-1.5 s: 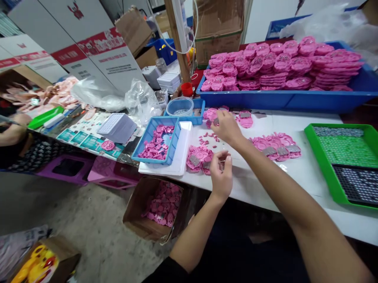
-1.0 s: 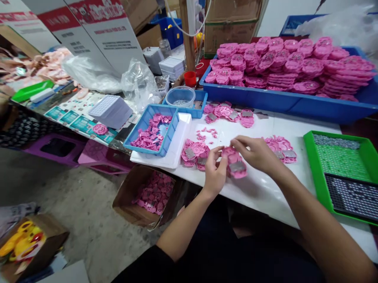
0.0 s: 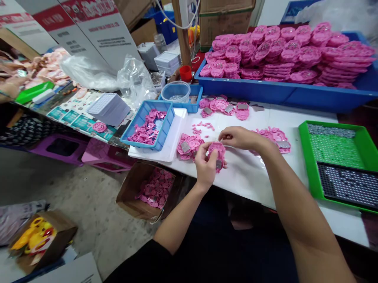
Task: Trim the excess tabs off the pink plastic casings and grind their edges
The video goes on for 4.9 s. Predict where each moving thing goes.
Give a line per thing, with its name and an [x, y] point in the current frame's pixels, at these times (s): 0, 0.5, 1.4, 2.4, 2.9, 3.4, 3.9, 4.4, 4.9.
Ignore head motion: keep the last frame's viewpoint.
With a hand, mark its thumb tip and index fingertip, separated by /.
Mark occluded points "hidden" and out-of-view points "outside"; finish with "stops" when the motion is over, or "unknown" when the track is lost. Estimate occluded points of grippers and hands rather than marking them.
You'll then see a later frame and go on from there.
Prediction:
small pink plastic piece: hidden hidden hidden hidden hidden [152, 113] [236, 132] [236, 144] [232, 142]
left hand: [218, 146]/[213, 144] [213, 148]/[207, 145] [224, 150]/[221, 146] [224, 146]/[222, 146] unknown
right hand: [222, 141]/[219, 142] [232, 153]/[229, 154] [222, 145]/[222, 145] [223, 143]/[220, 142] [151, 131]/[145, 134] [155, 117]/[148, 118] [236, 133]/[233, 125] [236, 146]/[237, 140] [232, 143]/[228, 138]

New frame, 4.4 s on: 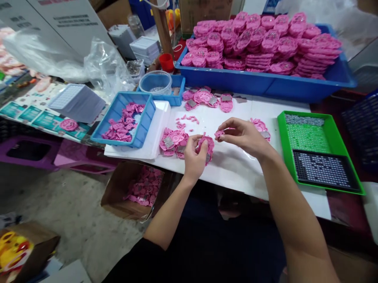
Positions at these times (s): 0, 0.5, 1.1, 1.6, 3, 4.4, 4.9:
pink plastic casing with grey plate: [206, 148] [204, 148] [207, 147] [206, 149] [205, 142] [244, 134] hidden
small pink plastic piece: [219, 135] [216, 133] [205, 136] [203, 137] [205, 139] hidden hidden
left hand: [207, 139]/[203, 138] [205, 138]/[201, 135] [205, 139]/[204, 133] [202, 137]/[204, 137] [203, 143]/[203, 137] [217, 145]/[215, 134] [210, 139]/[209, 131]
right hand: [219, 137]/[221, 131] [215, 134]/[212, 129] [211, 140]/[205, 133] [209, 141]/[203, 133] [207, 140]/[203, 138] [245, 116]/[245, 123] [197, 108]/[188, 105]

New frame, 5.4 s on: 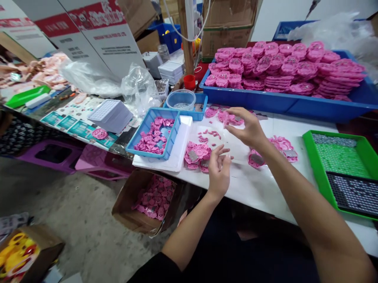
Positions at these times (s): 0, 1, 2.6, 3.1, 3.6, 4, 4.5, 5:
pink plastic casing with grey plate: [232, 119] [229, 163] [230, 168] [226, 156] [221, 166] [224, 168] [238, 170] [238, 169]
small pink plastic piece: hidden hidden hidden hidden [169, 120] [239, 136] [235, 154] hidden
left hand: [229, 153]/[224, 145] [229, 152]/[226, 150] [235, 152]/[233, 155] [233, 154]/[225, 152] [233, 152]/[229, 152] [231, 152]/[230, 155] [228, 153]/[229, 155] [225, 153]/[226, 152]
right hand: [228, 125]/[226, 111] [210, 124]/[205, 125] [231, 138]/[230, 142] [163, 139]/[157, 142] [170, 123]/[164, 122] [240, 142]/[237, 132] [236, 155]/[233, 155] [235, 159]/[228, 152]

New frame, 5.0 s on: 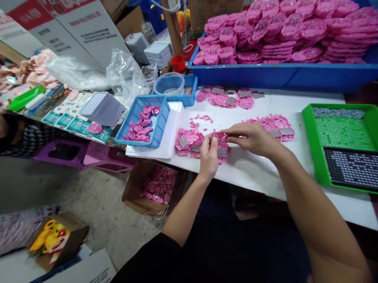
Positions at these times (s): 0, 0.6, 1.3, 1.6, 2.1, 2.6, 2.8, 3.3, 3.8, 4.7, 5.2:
small pink plastic piece: hidden hidden hidden hidden hidden [230, 123] [235, 120] [235, 120] [238, 125] [237, 123] [244, 116]
left hand: [215, 135]/[218, 134] [214, 135]/[217, 133] [215, 135]/[218, 136] [213, 135]/[218, 136] [212, 136]/[218, 134] [213, 135]/[218, 137] [213, 136]/[218, 139] [214, 136]/[218, 138] [215, 137]/[217, 142] [215, 136]/[218, 140] [214, 137]/[218, 139]
right hand: [225, 140]/[219, 134] [225, 139]/[216, 133] [222, 139]/[213, 134] [222, 139]/[212, 134] [221, 137]/[214, 132] [232, 123]/[226, 118] [239, 119]/[235, 120] [238, 119]/[235, 116] [241, 123]/[234, 120] [237, 125]/[231, 120] [242, 115]/[237, 112]

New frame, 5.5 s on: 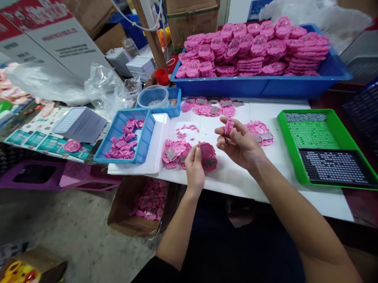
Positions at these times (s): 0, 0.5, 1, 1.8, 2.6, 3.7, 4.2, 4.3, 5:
small pink plastic piece: [229, 127] [242, 141] [221, 135] [202, 145] hidden hidden hidden hidden [203, 151]
left hand: [200, 146]/[204, 146] [200, 147]/[203, 154] [200, 145]/[204, 146] [200, 145]/[206, 145] [202, 151]/[202, 160] [202, 148]/[200, 162] [201, 149]/[204, 156] [201, 149]/[204, 155] [199, 156]/[200, 149]
right hand: [232, 129]/[222, 119] [250, 139]/[235, 143] [219, 141]/[217, 132] [205, 147]/[202, 144] [297, 149]/[250, 199] [253, 151]/[221, 206] [241, 125]/[216, 150] [234, 127]/[220, 139] [205, 155]/[201, 149]

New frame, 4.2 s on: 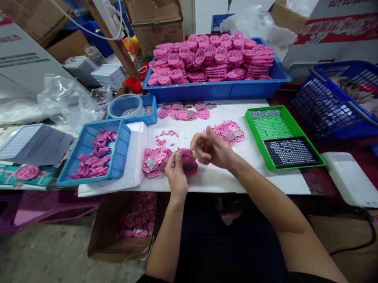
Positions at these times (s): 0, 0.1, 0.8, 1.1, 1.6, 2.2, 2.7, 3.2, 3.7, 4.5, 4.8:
pink plastic casing with grey plate: [187, 161] [188, 161] [179, 155] [180, 155] [179, 156] [181, 153] [189, 153] [190, 159] [195, 159] [185, 163] [186, 163]
round pink plastic shell: hidden hidden hidden hidden hidden [180, 113] [180, 113] [182, 112] [183, 123] hidden hidden
left hand: [179, 151]/[184, 157] [179, 151]/[184, 157] [177, 159]/[177, 151] [174, 158]/[176, 152] [170, 157]/[173, 153] [179, 155]/[178, 149] [183, 153]/[184, 151] [182, 149]/[177, 141] [198, 155]/[197, 147] [175, 157]/[181, 147] [178, 154]/[181, 145]
right hand: [208, 124]/[191, 150] [202, 127]/[194, 139] [182, 156]/[178, 151] [179, 155]/[177, 152] [179, 153]/[175, 150] [182, 149]/[180, 150] [186, 144]/[185, 145] [188, 117]/[185, 104] [187, 130]/[186, 115] [177, 128]/[178, 130] [176, 129]/[176, 131]

